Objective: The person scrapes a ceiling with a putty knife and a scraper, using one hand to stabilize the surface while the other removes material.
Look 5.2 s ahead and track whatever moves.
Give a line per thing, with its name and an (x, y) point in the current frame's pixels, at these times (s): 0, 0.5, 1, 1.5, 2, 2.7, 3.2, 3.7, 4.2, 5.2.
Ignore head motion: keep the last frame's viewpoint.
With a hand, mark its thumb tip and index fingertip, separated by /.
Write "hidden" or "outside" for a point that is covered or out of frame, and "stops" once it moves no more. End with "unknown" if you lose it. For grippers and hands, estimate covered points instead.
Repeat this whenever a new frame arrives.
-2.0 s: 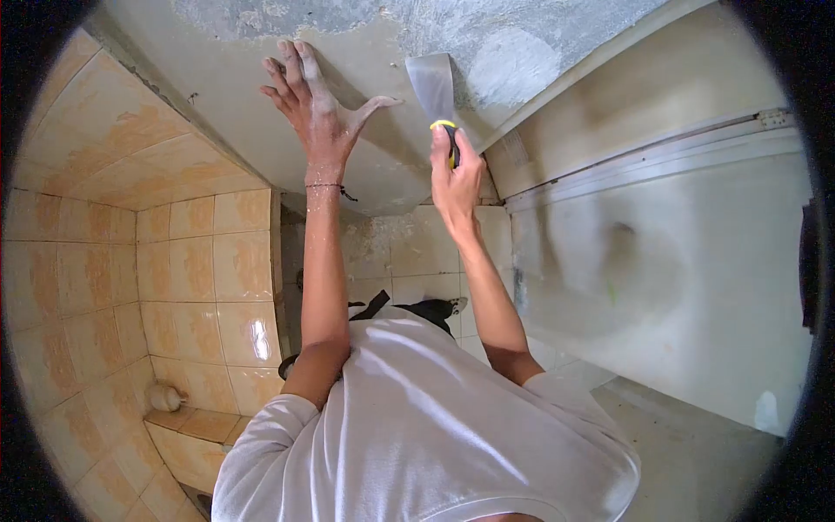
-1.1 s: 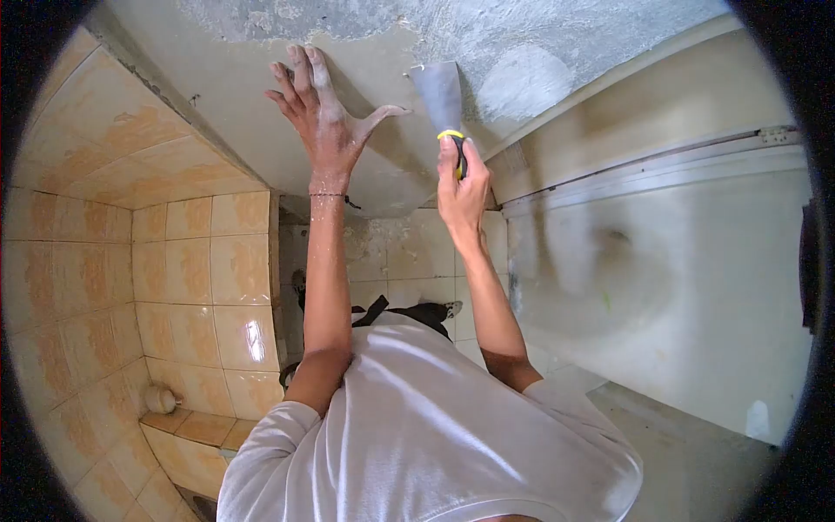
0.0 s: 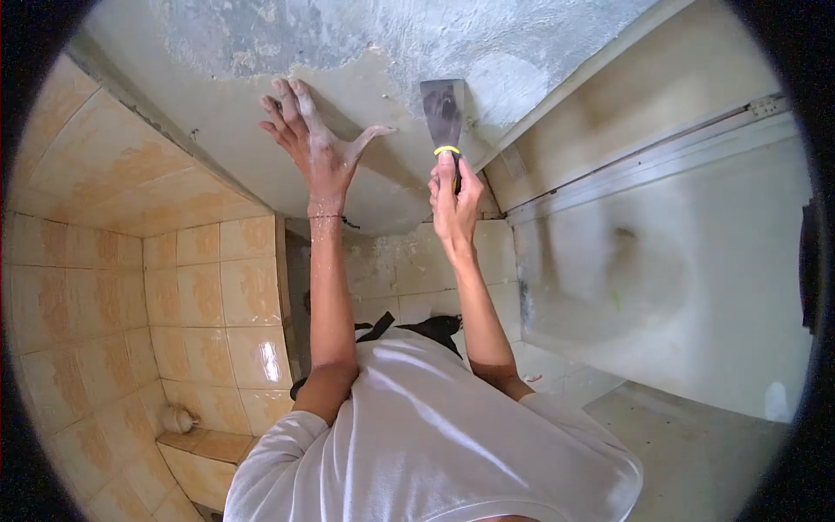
putty knife with black and yellow handle: (446, 142) (464, 111) (448, 122) (448, 125) (452, 119) (422, 118) (431, 149) (437, 153) (454, 168) (433, 146)
right hand: (443, 153)/(434, 170) (465, 126)/(443, 157) (447, 134)/(429, 169) (453, 135)/(434, 169) (449, 134)/(430, 161) (421, 136)/(410, 149) (429, 163)/(422, 174) (439, 167)/(430, 181) (453, 178)/(442, 196) (434, 161)/(421, 175)

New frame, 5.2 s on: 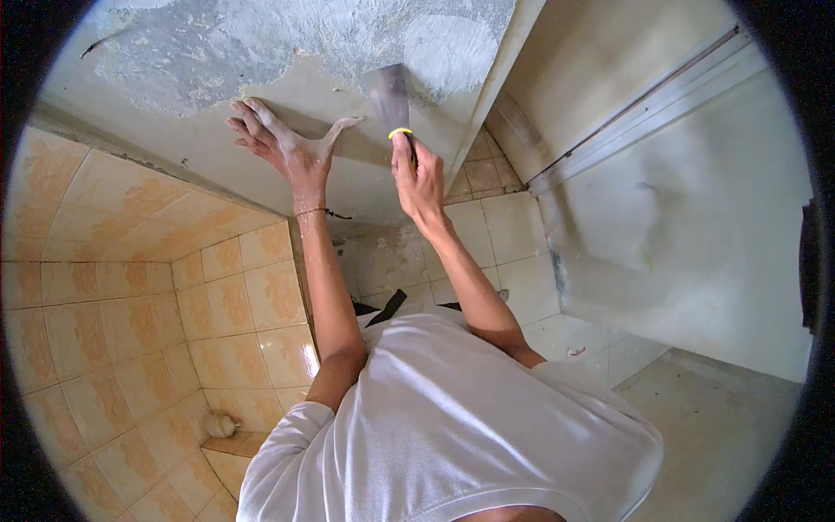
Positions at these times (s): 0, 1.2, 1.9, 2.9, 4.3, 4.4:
putty knife with black and yellow handle: (398, 125) (394, 130) (396, 131) (394, 126) (429, 75) (431, 76)
right hand: (399, 140)/(396, 156) (394, 142)/(389, 171) (394, 139)/(393, 166) (392, 135)/(391, 158) (430, 86)/(420, 122) (435, 86)/(424, 121)

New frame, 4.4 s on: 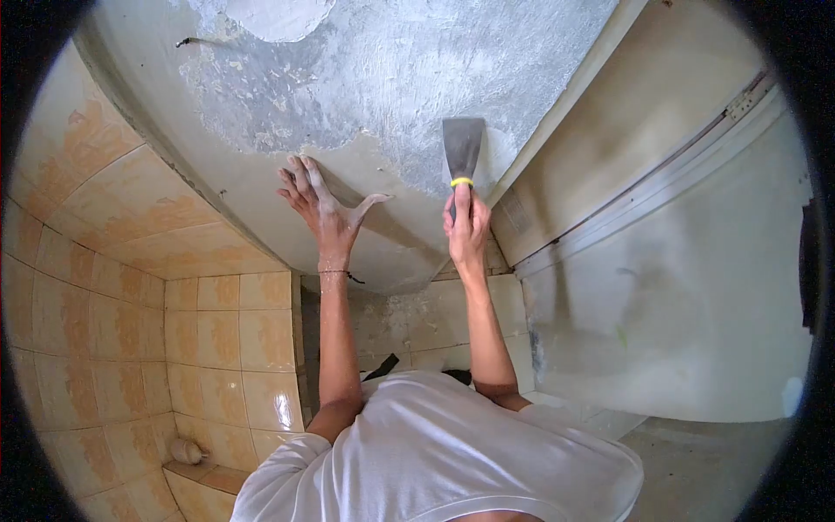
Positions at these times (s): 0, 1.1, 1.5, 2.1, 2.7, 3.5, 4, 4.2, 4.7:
putty knife with black and yellow handle: (462, 175) (496, 177) (499, 173) (483, 163) (472, 167) (338, 163) (334, 166) (319, 160) (306, 175)
right hand: (464, 185)/(449, 211) (500, 183)/(479, 214) (502, 183)/(480, 214) (492, 167)/(466, 201) (477, 177)/(453, 211) (335, 178)/(342, 196) (324, 179)/(334, 196) (313, 175)/(323, 193) (301, 191)/(320, 200)

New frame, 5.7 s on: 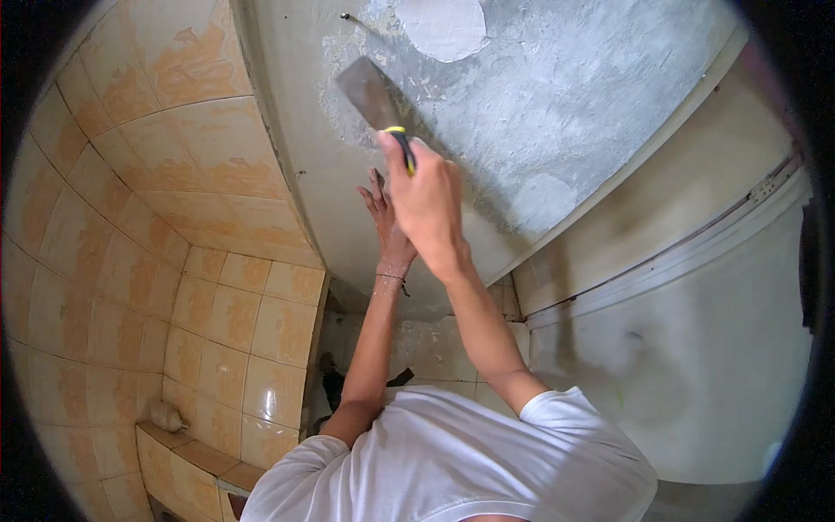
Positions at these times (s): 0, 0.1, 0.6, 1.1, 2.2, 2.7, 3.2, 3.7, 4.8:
putty knife with black and yellow handle: (389, 124) (413, 129) (469, 193) (472, 233) (486, 250) (480, 241) (482, 249) (478, 250) (543, 267)
left hand: (429, 208)/(395, 173) (429, 204)/(400, 166) (453, 220)/(396, 165) (456, 221)/(398, 163) (467, 219)/(420, 151) stops
right hand: (388, 138)/(400, 161) (407, 137)/(417, 167) (468, 210)/(467, 228) (471, 240)/(461, 260) (485, 259)/(475, 275) (479, 251)/(465, 267) (478, 259)/(469, 271) (474, 260)/(464, 275) (545, 247)/(546, 250)

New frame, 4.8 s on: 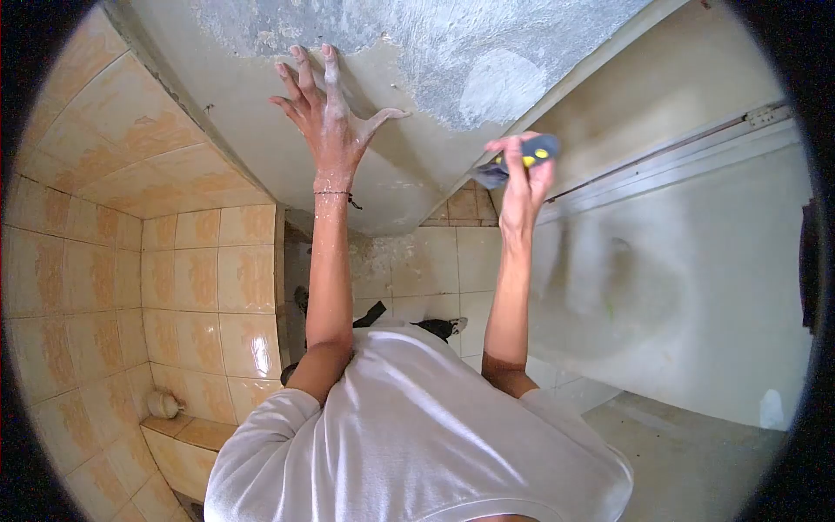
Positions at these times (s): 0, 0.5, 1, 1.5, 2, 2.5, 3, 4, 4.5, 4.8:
putty knife with black and yellow handle: (511, 162) (534, 127) (431, 116) (456, 126) (485, 132) (464, 114) (456, 115) (463, 139) (456, 130) (456, 130)
right hand: (511, 137)/(514, 141) (559, 75)/(542, 128) (408, 88)/(429, 120) (444, 104)/(462, 134) (469, 94)/(479, 139) (452, 85)/(447, 110) (445, 89)/(456, 126) (460, 119)/(464, 145) (452, 107)/(454, 140) (447, 101)/(450, 134)

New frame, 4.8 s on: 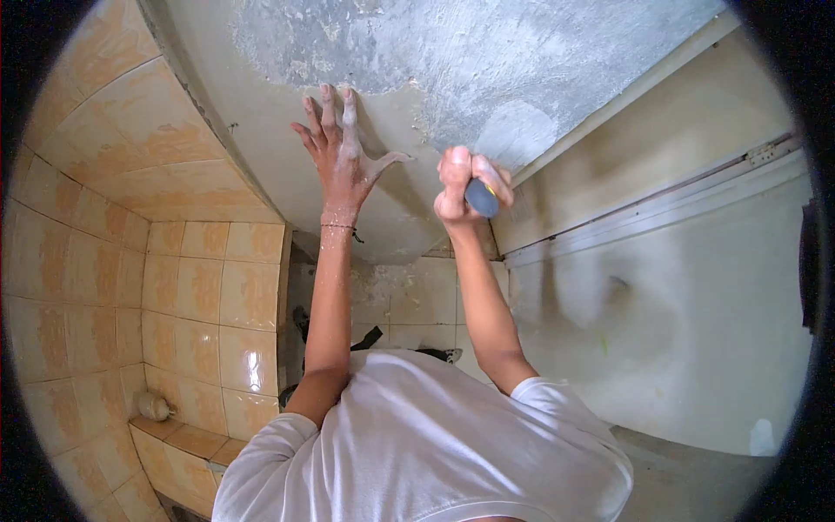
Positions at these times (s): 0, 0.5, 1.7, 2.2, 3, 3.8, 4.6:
putty knife with black and yellow handle: (467, 180) (493, 188) (454, 180) (483, 168) (490, 175) (489, 167) (501, 181)
right hand: (462, 152)/(461, 182) (484, 152)/(487, 189) (446, 153)/(456, 187) (480, 147)/(483, 180) (477, 137)/(473, 167) (486, 137)/(482, 174) (498, 138)/(482, 174)

